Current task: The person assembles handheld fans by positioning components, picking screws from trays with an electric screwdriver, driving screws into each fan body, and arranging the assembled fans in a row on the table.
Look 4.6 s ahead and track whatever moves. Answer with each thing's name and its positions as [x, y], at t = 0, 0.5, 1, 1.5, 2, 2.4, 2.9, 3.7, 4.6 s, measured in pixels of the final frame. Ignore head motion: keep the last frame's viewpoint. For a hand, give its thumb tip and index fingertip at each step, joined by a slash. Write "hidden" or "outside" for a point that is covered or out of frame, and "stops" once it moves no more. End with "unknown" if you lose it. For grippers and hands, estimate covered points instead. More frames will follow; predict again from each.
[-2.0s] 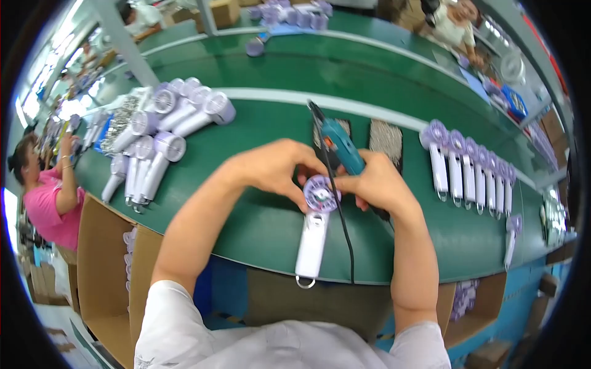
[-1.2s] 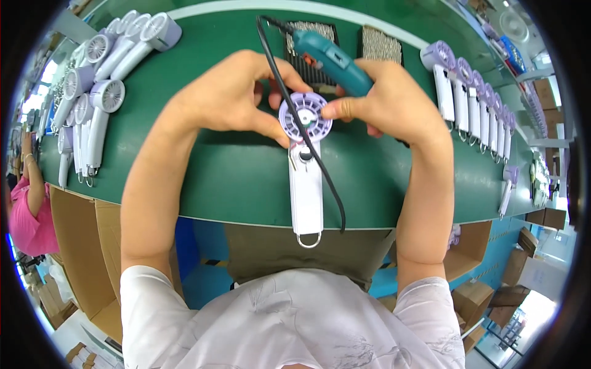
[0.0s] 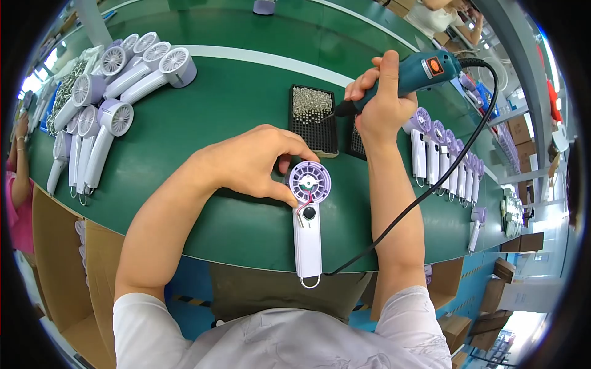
teal electric screwdriver: [404, 79] [402, 78] [388, 70] [411, 81] [442, 133] [424, 130] [363, 129] [460, 137] [450, 131]
right hand: [390, 54]/[374, 61] [384, 54]/[369, 63] [360, 50]/[353, 67] [387, 54]/[375, 60] [442, 134]/[365, 112] [394, 139]/[341, 124] [282, 167]/[296, 158] [457, 113]/[444, 115] [445, 108]/[431, 111]

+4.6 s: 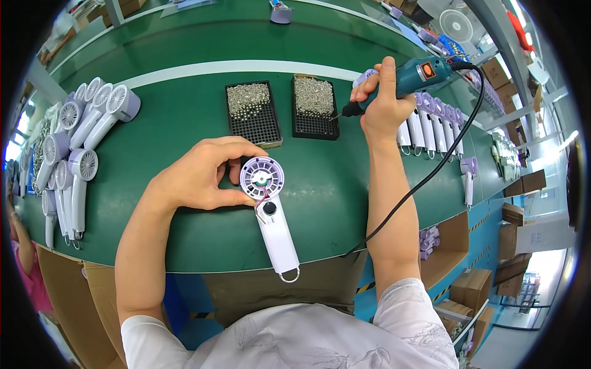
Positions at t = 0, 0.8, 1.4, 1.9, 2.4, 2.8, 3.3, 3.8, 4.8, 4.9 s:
teal electric screwdriver: [402, 83] [394, 73] [417, 88] [396, 109] [356, 93] [322, 85] [363, 36] [311, 41] [304, 41] [310, 42]
white and purple handheld fan: [272, 217] [273, 217] [278, 216] [284, 216] stops
left hand: [253, 205]/[265, 160] [252, 204]/[265, 159] [259, 205]/[272, 162] [267, 205]/[276, 160] [267, 204]/[274, 160] [266, 204]/[267, 166] [268, 206]/[279, 161] stops
right hand: [388, 59]/[376, 68] [371, 55]/[363, 70] [409, 58]/[392, 65] [358, 85]/[329, 84] [274, 97]/[283, 99] [252, 105]/[265, 105] [336, 12]/[321, 25] [279, 28]/[276, 45] [268, 34]/[269, 47] [273, 32]/[273, 45]

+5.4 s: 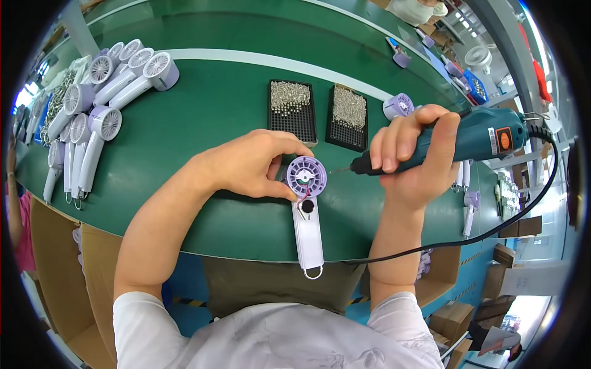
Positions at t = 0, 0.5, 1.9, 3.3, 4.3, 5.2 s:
teal electric screwdriver: [448, 141] [437, 146] [478, 207] [360, 268] [332, 269] [452, 253]
white and purple handheld fan: [307, 214] [309, 215] [315, 204] [320, 223] [346, 221] [465, 226]
left hand: [290, 198]/[309, 161] [288, 198]/[311, 162] [290, 204]/[313, 164] [295, 211]/[307, 175] [307, 217]/[317, 176] [327, 40]/[344, 25]
right hand: [454, 119]/[421, 108] [413, 132]/[389, 124] [500, 240]/[482, 198] [341, 271]/[361, 256] [336, 273]/[356, 247] [447, 253]/[456, 252]

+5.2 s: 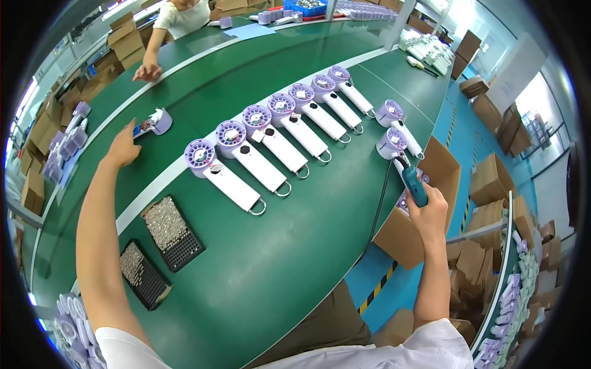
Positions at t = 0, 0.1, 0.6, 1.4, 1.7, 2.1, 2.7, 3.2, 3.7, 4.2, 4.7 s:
teal electric screwdriver: [416, 187] [415, 183] [413, 164] [302, 271] [291, 265] [292, 262] [279, 289] [192, 350] [203, 363] [190, 361] [175, 316]
white and purple handheld fan: [400, 157] [398, 153] [390, 138] [384, 146] stops
open fan with blue battery: [150, 125] [150, 124] [166, 117] [42, 284] hidden hidden hidden hidden hidden hidden hidden
white and purple handheld fan: [83, 362] [83, 362] [83, 362] [83, 362] [83, 362] [83, 362] [83, 362] hidden [101, 368] [120, 343] [100, 307]
left hand: [134, 147]/[131, 119] [135, 146]/[134, 118] [152, 143]/[148, 131] [55, 305]/[46, 299] unknown
right hand: [411, 194]/[420, 182] [411, 190]/[420, 177] [409, 169]/[417, 154] [299, 268]/[284, 253] [292, 270]/[278, 253] [293, 269]/[284, 248] [269, 279]/[249, 272] [149, 320]/[134, 326] [180, 343]/[156, 342] [176, 345]/[150, 336] [162, 318]/[136, 306]

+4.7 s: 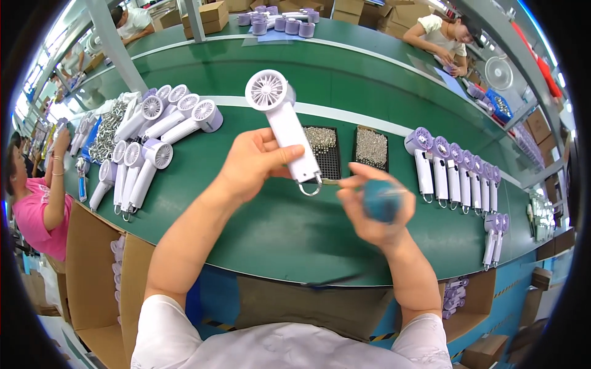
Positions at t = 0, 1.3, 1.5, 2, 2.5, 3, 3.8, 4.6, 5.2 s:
teal electric screwdriver: [380, 199] [380, 99] [379, 100] [375, 98] [385, 102] [353, 140] [332, 151] [351, 157] [303, 135]
white and purple handheld fan: [287, 129] [279, 158] [279, 158] [280, 157] [281, 157] [280, 158] [284, 155] [291, 155] [254, 198]
left hand: [299, 152]/[300, 141] [290, 171]/[286, 171] unknown
right hand: [349, 192]/[358, 165] [365, 84]/[352, 94] [364, 85]/[351, 96] [347, 90]/[340, 99] [368, 86]/[354, 97] [366, 136]/[317, 126] [305, 160]/[297, 150] [337, 160]/[322, 142] [283, 159]/[293, 159]

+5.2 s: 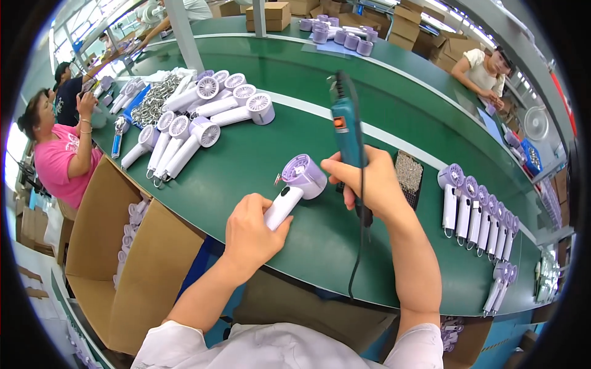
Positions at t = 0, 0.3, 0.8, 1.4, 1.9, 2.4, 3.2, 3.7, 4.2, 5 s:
teal electric screwdriver: [350, 148] [331, 161] [331, 162] [451, 125] [414, 126] [410, 127] [401, 122] [397, 125] [414, 127] [384, 152]
white and purple handheld fan: [289, 196] [297, 217] [300, 225] [311, 229] [316, 232] stops
left hand: [287, 219]/[269, 206] [298, 241]/[283, 224] [295, 214]/[319, 178] [305, 215]/[323, 186] [310, 220]/[327, 190] [310, 220]/[327, 190] [311, 219]/[328, 191] [308, 217]/[327, 187] [310, 219]/[328, 190] [311, 219]/[330, 191]
right hand: [327, 165]/[336, 167] [325, 184]/[335, 186] [325, 189]/[335, 187] [434, 109]/[418, 107] [393, 110]/[387, 119] [389, 111]/[383, 118] [374, 111]/[374, 118] [373, 105]/[372, 114] [390, 108]/[384, 114] [368, 146]/[344, 140]

